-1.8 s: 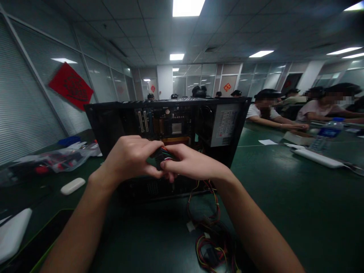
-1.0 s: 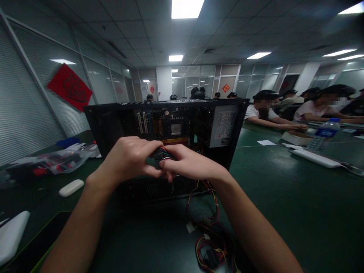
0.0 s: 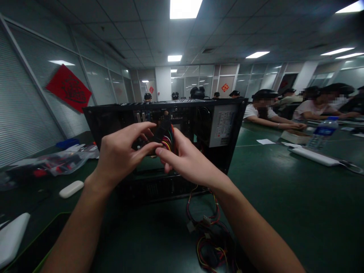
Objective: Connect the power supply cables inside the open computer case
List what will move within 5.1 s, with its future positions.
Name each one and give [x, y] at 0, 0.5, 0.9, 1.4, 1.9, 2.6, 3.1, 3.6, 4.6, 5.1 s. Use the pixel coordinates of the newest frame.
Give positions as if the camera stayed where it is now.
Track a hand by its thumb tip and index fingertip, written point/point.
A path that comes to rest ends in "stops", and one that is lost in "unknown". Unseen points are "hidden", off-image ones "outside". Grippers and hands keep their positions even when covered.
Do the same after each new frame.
black 24-pin power connector with multicolored wires: [165, 133] [170, 137] [173, 137] [176, 152] [176, 153] [177, 157] [177, 157] [177, 157] [172, 157] [173, 156]
left hand: [160, 144]/[156, 127] [165, 149]/[166, 131] [161, 143]/[165, 132] [168, 151]/[172, 149] [168, 151]/[170, 147] [170, 154]/[172, 153] [169, 154]/[171, 155] [170, 155]/[170, 155] [169, 155]/[174, 152] [169, 154]/[174, 152]
right hand: [154, 151]/[153, 136] [169, 137]/[166, 139] [189, 139]/[171, 126] [183, 152]/[180, 152] [186, 153]/[183, 152] [183, 155]/[182, 154] [183, 157]/[182, 155] [183, 158]/[181, 156] [178, 152]/[176, 153] [178, 152]/[176, 152]

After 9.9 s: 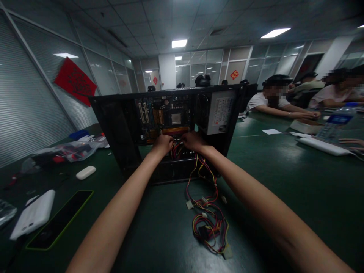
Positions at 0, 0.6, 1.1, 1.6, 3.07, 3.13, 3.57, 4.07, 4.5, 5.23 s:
black 24-pin power connector with multicolored wires: [177, 144] [177, 144] [177, 144] [178, 144] [182, 149] [181, 149] [181, 132] [189, 125] [203, 119] [184, 132]
left hand: [173, 142]/[175, 143] [173, 141]/[174, 143] [173, 142]/[175, 142] [173, 142]/[174, 142] [176, 147]/[177, 149] [176, 147]/[177, 149] [170, 133]/[172, 132] [164, 142]/[167, 126] [163, 142]/[167, 128] [174, 144]/[182, 122]
right hand: [183, 140]/[181, 142] [184, 140]/[181, 142] [183, 141]/[181, 142] [183, 140]/[181, 140] [187, 159]/[188, 159] [185, 158]/[187, 159] [174, 124]/[174, 130] [185, 108]/[181, 113] [192, 106]/[190, 111] [179, 115]/[177, 118]

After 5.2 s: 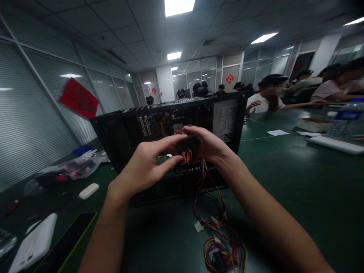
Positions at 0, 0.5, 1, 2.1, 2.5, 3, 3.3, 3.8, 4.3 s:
black 24-pin power connector with multicolored wires: [189, 146] [198, 153] [188, 146] [184, 138] [182, 144] [180, 148] [179, 150] [180, 154] [181, 154]
left hand: [181, 160]/[187, 136] [191, 162]/[199, 146] [183, 146]/[182, 131] [185, 145]/[180, 128] [181, 150]/[178, 136] [174, 145]/[177, 145] [173, 151]/[175, 148] [174, 153]/[177, 151] [174, 154]/[178, 154]
right hand: [182, 128]/[181, 130] [176, 135]/[175, 136] [177, 151]/[178, 148] [192, 136]/[180, 131] [180, 146]/[176, 143] [187, 144]/[182, 143] [188, 147]/[186, 147] [191, 148]/[188, 148] [190, 150]/[188, 150]

